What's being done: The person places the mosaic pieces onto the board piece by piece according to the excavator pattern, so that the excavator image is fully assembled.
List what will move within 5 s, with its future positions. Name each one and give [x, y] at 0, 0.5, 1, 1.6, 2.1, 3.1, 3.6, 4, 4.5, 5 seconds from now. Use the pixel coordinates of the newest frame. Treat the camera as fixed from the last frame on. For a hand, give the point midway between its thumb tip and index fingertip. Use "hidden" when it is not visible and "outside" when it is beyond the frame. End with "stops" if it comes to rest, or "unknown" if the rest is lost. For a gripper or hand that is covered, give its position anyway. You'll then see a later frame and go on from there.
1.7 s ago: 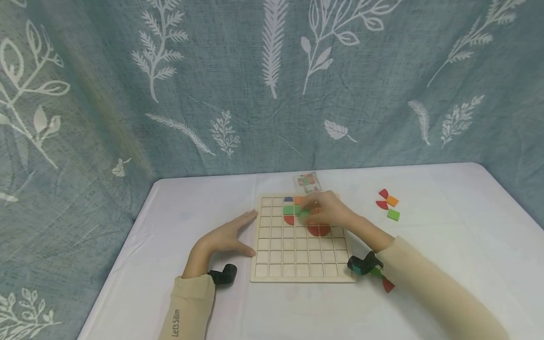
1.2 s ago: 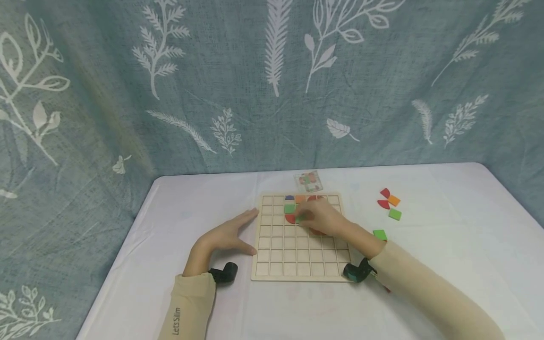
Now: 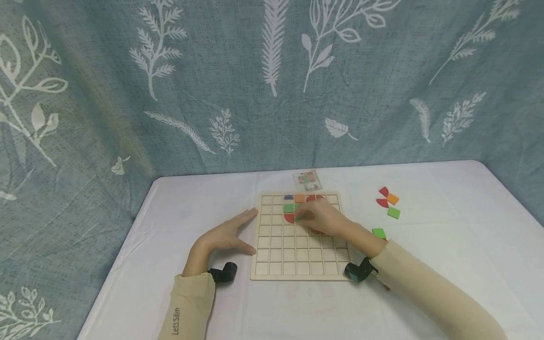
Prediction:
green square tile: [378, 232] [378, 232] [378, 232] [378, 232] [379, 234] [380, 231] [379, 231] [378, 226] [352, 226] [312, 229]
right hand: [285, 219] [292, 224] [334, 218] [363, 225] [363, 230] [364, 229] [362, 229] [362, 225] [337, 223] [300, 227]

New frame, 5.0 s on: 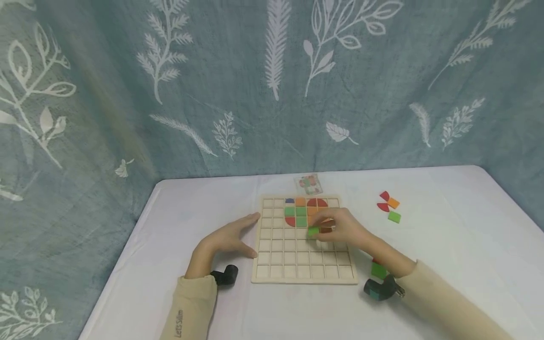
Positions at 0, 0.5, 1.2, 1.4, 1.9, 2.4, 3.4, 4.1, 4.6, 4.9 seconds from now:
green square tile: [313, 231] [303, 232] stops
right hand: [301, 229] [289, 231] [287, 230] [288, 231] [287, 228] [299, 231] [381, 212] stops

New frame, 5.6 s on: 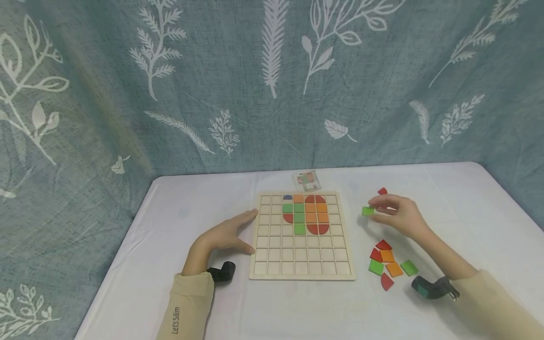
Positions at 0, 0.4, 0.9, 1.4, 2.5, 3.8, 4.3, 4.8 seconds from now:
green square tile: [368, 212] [327, 211] [290, 223] [286, 231] stops
right hand: [355, 209] [315, 209] [279, 222] [274, 230] [274, 230] [336, 231] [365, 241] [365, 239]

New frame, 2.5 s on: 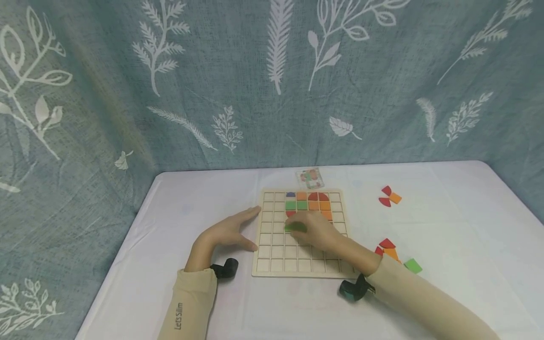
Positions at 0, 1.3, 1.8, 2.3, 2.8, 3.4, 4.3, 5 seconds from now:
red quarter-circle tile: [387, 244] [387, 244] [387, 244] [385, 242] [385, 240] [384, 237] [334, 219] [288, 220]
right hand: [277, 228] [340, 230] [368, 239] [368, 238] [367, 239] [367, 235] [320, 217] [274, 219]

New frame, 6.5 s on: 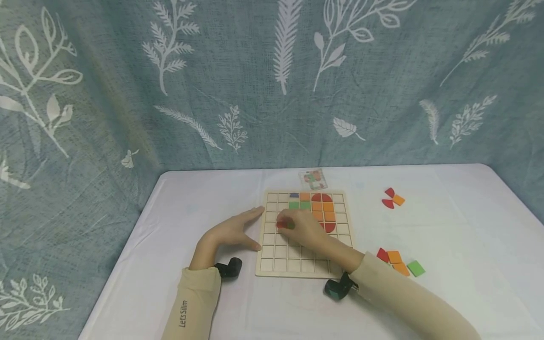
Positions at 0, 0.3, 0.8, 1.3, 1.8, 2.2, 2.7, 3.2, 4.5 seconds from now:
orange square tile: [399, 199] [399, 199] [399, 199] [399, 199] [399, 199] [399, 199] [399, 200] [397, 200] [335, 204]
right hand: [266, 225] [266, 225] [270, 233] [290, 227] [342, 207] [376, 200] [383, 194] [381, 198] [322, 203]

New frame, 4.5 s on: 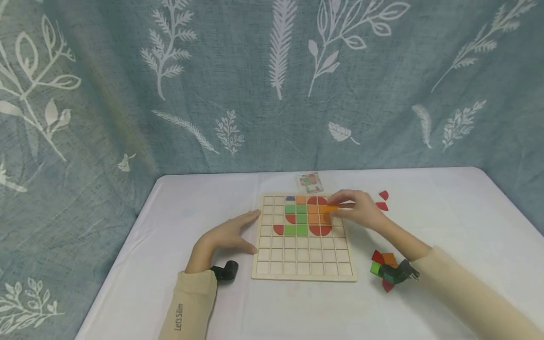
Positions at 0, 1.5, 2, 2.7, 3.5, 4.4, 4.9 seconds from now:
orange square tile: [331, 208] [278, 219] stops
right hand: [318, 207] [264, 219] [265, 218] [266, 214] [309, 202] [368, 192] [366, 203]

